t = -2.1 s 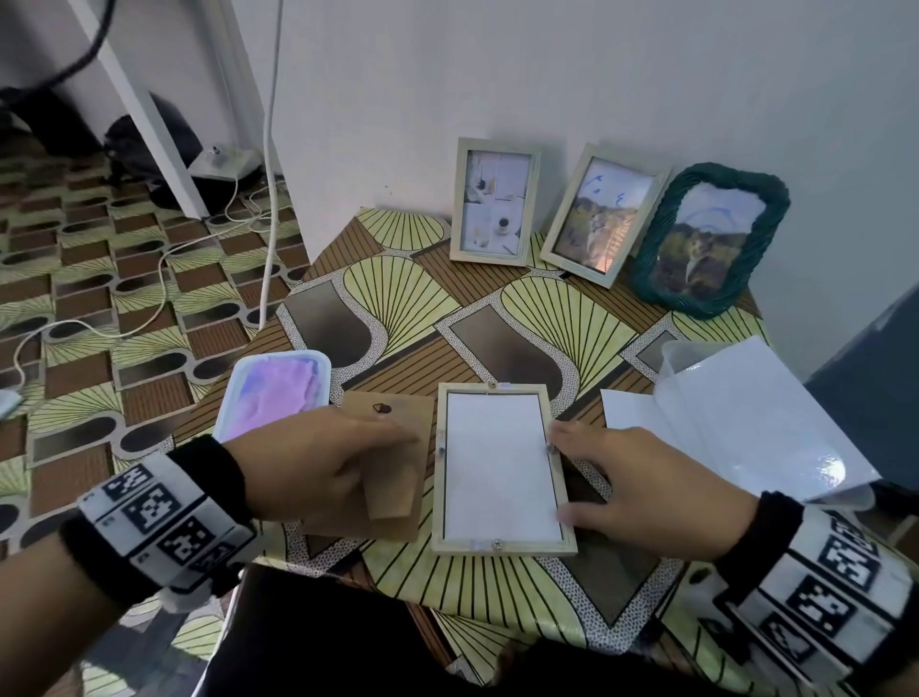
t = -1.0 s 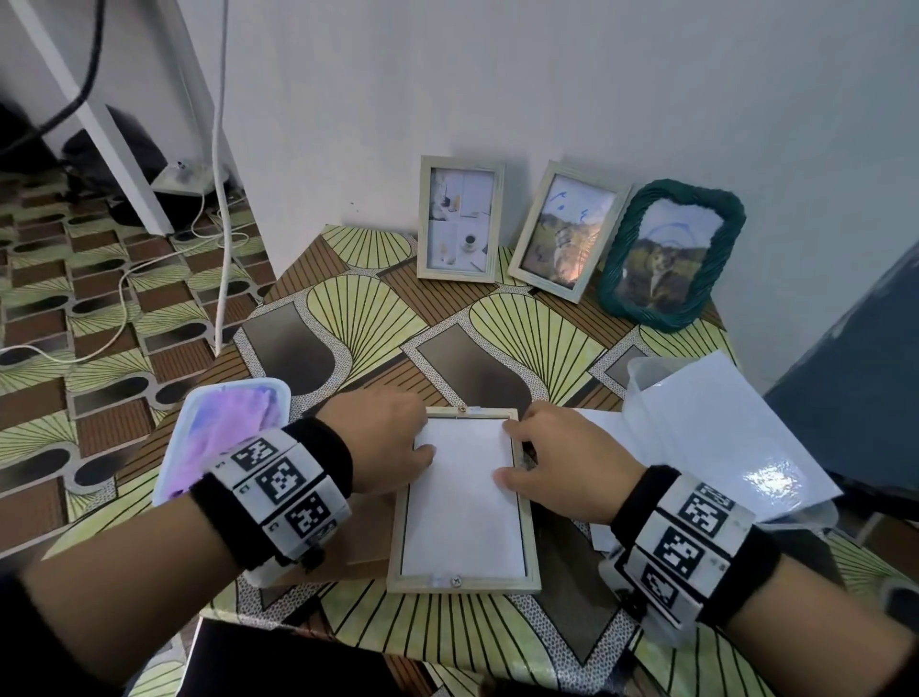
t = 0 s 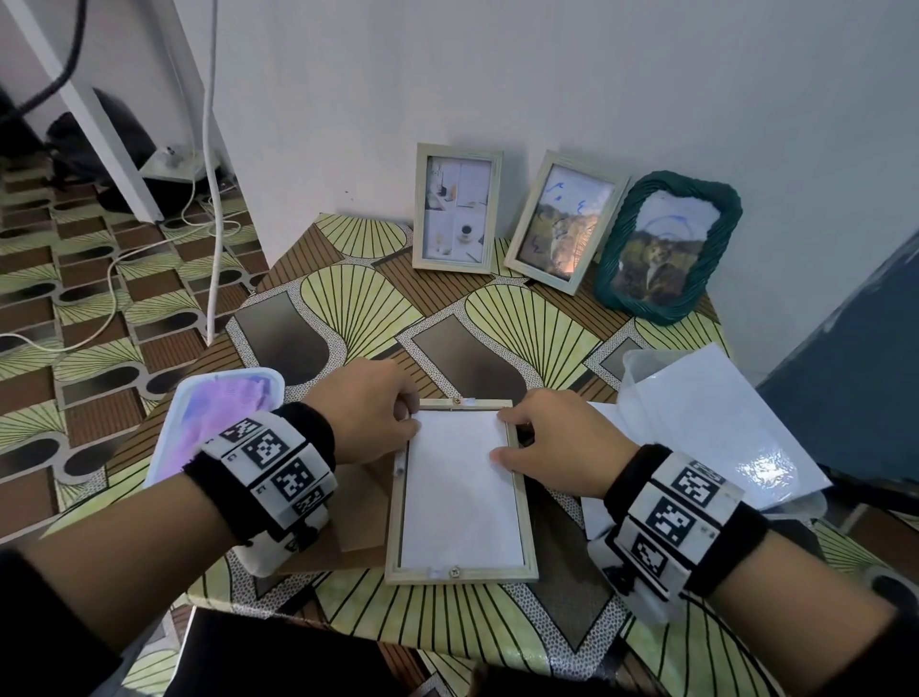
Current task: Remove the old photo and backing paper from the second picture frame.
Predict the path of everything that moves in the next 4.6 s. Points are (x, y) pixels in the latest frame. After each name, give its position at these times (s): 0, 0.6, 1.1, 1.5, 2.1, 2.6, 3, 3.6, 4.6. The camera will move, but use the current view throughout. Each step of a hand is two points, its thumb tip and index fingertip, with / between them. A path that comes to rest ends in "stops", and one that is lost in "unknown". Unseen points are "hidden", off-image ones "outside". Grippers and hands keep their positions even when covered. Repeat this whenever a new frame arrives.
white-backed photo sheet: (461, 489) (461, 489) (460, 487) (460, 486) (466, 455) (556, 376) (630, 449) (618, 479) (623, 498)
coffee photo with white back: (727, 428) (727, 428) (727, 428) (727, 428) (727, 428) (727, 428) (727, 428) (727, 428) (715, 443)
clear plastic container: (696, 434) (696, 434) (696, 434) (696, 434) (696, 434) (696, 434) (707, 428) (691, 446) (704, 452)
left hand: (420, 417)/(418, 410) (425, 427)/(418, 411) (424, 429)/(414, 404) (423, 430)/(418, 404) (428, 387)/(426, 390) (508, 299)/(513, 297) (586, 382)/(570, 383) (596, 419)/(567, 404) (673, 448)/(638, 358)
right hand: (487, 444)/(516, 444) (489, 446)/(514, 446) (487, 445)/(512, 444) (495, 437)/(500, 433) (608, 443)/(602, 416) (666, 471)/(659, 417) (717, 460)/(702, 426) (668, 498)/(653, 466) (757, 437)/(791, 438)

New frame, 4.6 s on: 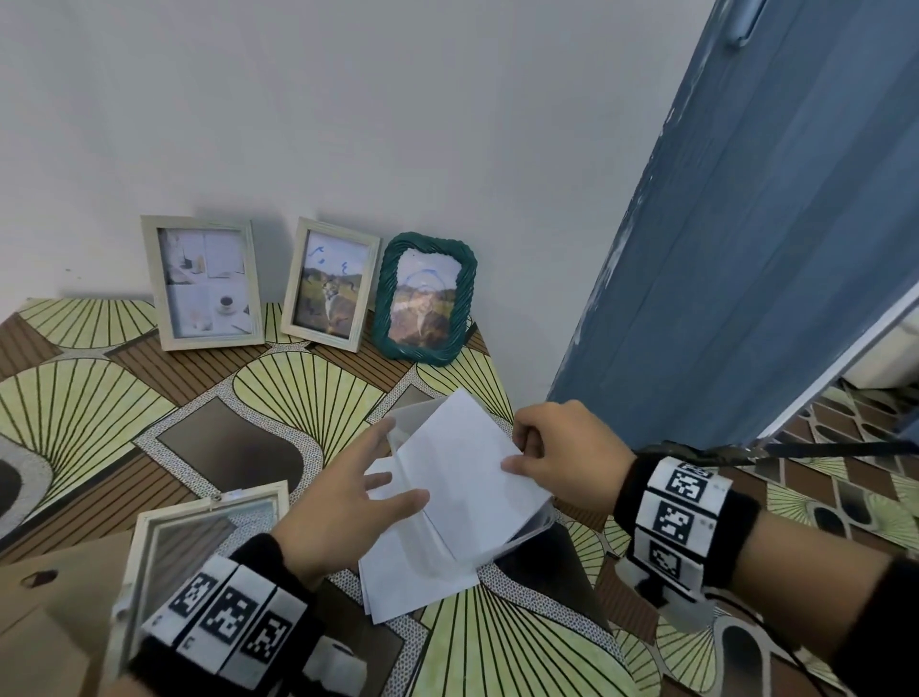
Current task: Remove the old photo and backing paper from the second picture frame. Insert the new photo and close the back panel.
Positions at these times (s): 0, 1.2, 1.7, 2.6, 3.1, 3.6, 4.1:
coffee photo with white back: (471, 474) (425, 399) (262, 503) (188, 614) (187, 617) (165, 631) (171, 627)
left hand: (428, 493)/(394, 410) (303, 454)/(304, 395) (65, 668)/(104, 583) outside/(115, 573) outside/(101, 584) (84, 692)/(128, 587) outside/(185, 612)
right hand: (500, 459)/(522, 454) (485, 368)/(484, 380) (320, 486)/(303, 482) (220, 628)/(226, 570) (218, 646)/(240, 586) (250, 615)/(257, 581) (272, 578)/(271, 551)

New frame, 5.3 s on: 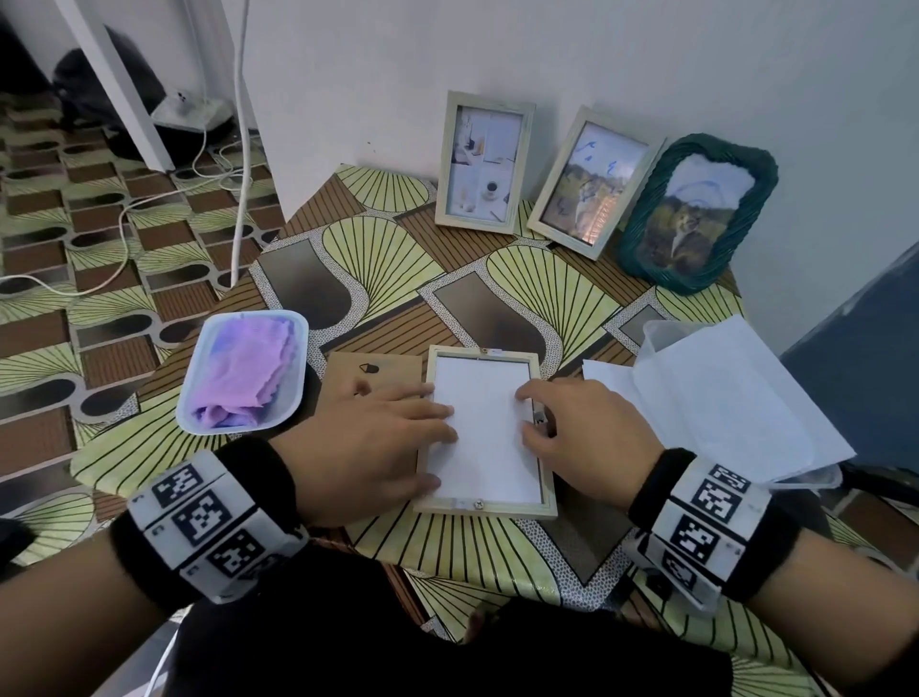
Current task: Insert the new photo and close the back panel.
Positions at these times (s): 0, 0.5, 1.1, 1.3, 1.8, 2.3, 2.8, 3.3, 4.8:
light wooden picture frame: (484, 430) (484, 430) (484, 430) (484, 430) (484, 430) (484, 430) (483, 431) (480, 432) (466, 447)
brown frame back panel: (369, 410) (360, 447) (366, 365) (448, 401) (479, 426) (488, 431) (483, 430) (483, 430) (468, 448)
left hand: (445, 477)/(465, 427) (343, 564)/(381, 432) (316, 396)/(367, 335) (370, 423)/(471, 371) (494, 486)/(523, 432) (464, 447)/(489, 405) (447, 460)/(443, 374) (440, 463)/(455, 378) (392, 459)/(395, 385)
right hand: (522, 419)/(515, 394) (516, 453)/(506, 408) (521, 467)/(520, 386) (526, 460)/(521, 395) (541, 443)/(531, 411) (540, 445)/(540, 426) (536, 443)/(550, 449) (535, 438)/(533, 418) (531, 456)/(569, 471)

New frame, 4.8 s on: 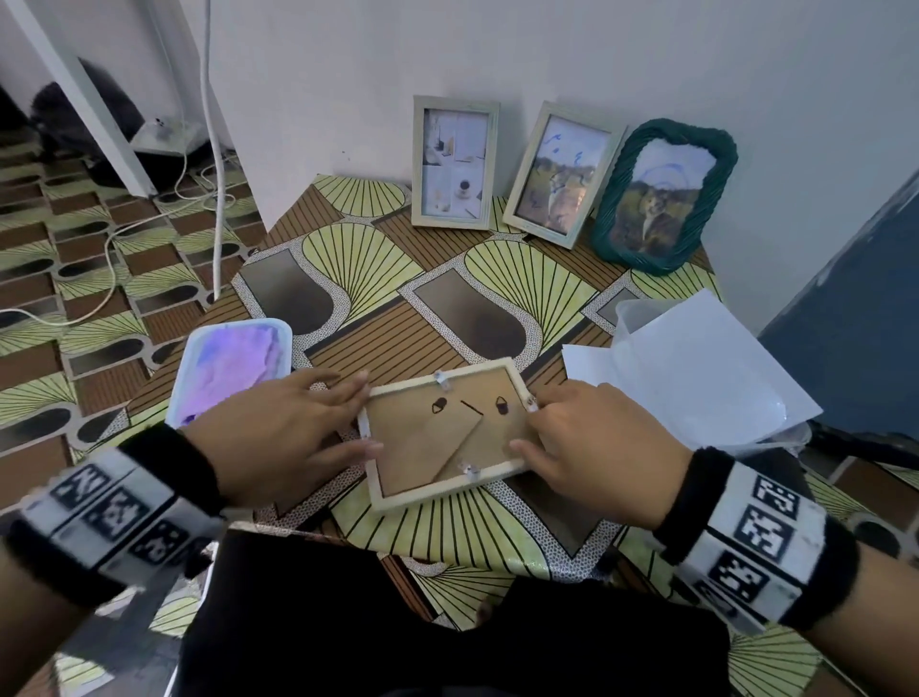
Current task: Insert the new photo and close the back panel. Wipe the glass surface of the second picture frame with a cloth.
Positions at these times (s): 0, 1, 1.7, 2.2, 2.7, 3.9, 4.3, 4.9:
light wooden picture frame: (449, 434) (451, 425) (451, 424) (452, 424) (452, 431) (430, 396) (429, 414) (433, 425)
coffee photo with white back: hidden hidden hidden hidden hidden (431, 390) (426, 409) (428, 421)
left hand: (374, 448)/(378, 381) (378, 456)/(376, 385) (379, 446)/(398, 384) (393, 458)/(403, 406) (418, 489)/(417, 425) (370, 393)/(397, 383) (372, 417)/(396, 411) (372, 464)/(389, 403)
right hand: (512, 438)/(549, 449) (533, 439)/(524, 419) (526, 440)/(529, 415) (511, 426)/(513, 395) (505, 386)/(510, 376) (500, 356)/(495, 323) (470, 413)/(458, 348) (464, 455)/(475, 377)

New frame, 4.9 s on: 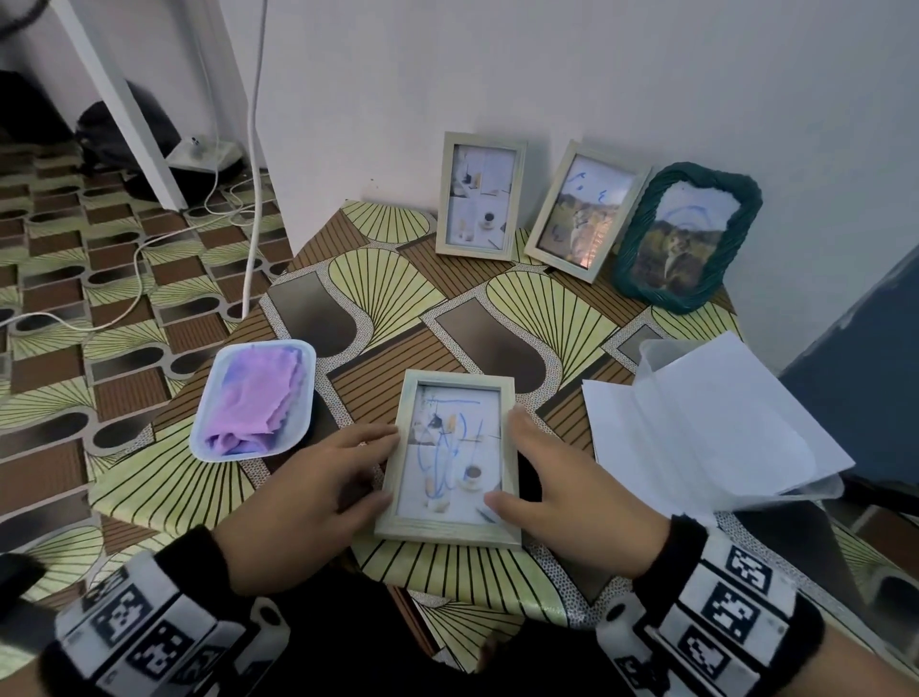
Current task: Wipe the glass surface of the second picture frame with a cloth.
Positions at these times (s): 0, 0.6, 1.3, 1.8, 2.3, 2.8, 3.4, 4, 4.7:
light wooden picture frame: (452, 457) (444, 449) (438, 449) (438, 446) (446, 448) (442, 450) (440, 450) (440, 439) (438, 437)
coffee photo with white back: (452, 456) (444, 448) (437, 447) (438, 445) (463, 457) (439, 454) (433, 466) (430, 449) (437, 441)
purple cloth: (254, 398) (254, 398) (259, 389) (321, 345) (444, 427) (421, 437) (432, 425) (434, 413) (426, 395)
left hand: (391, 494)/(410, 433) (297, 426)/(294, 356) (271, 419)/(273, 377) (297, 377)/(325, 331) (465, 490)/(454, 407) (388, 447)/(394, 370) (404, 477)/(408, 381) (412, 503)/(419, 369) (402, 485)/(410, 380)
right hand: (484, 491)/(496, 411) (460, 536)/(497, 391) (452, 540)/(486, 390) (454, 533)/(488, 392) (455, 521)/(483, 393) (429, 435)/(435, 427) (447, 465)/(417, 411) (417, 450)/(419, 401) (441, 443)/(397, 392)

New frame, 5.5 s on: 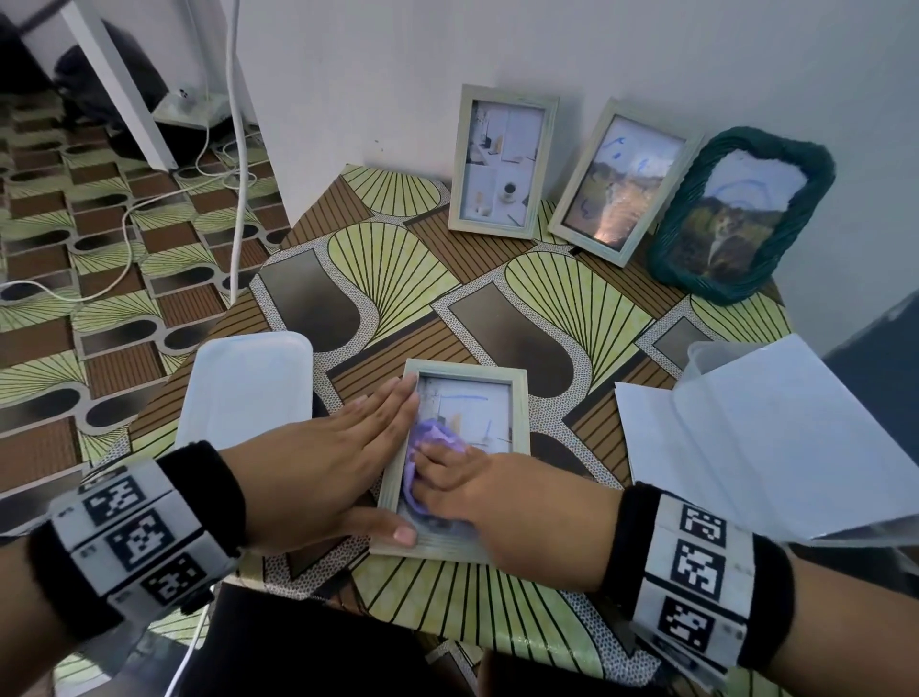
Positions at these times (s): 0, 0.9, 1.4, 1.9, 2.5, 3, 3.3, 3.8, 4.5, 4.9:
coffee photo with white back: (462, 438) (456, 464) (457, 465) (460, 439) (456, 463) (457, 463) (451, 469) (456, 461) (458, 470) (459, 445)
purple cloth: (432, 467) (480, 442) (442, 407) (439, 479) (492, 441) (456, 411) (440, 436) (478, 488) (446, 413) (445, 484)
right hand: (463, 509)/(393, 467) (495, 484)/(458, 431) (451, 454)/(401, 395) (467, 508)/(404, 501) (519, 461)/(478, 458) (486, 439)/(448, 419) (444, 474)/(398, 456) (514, 521)/(470, 513) (469, 445)/(427, 415) (481, 516)/(408, 514)

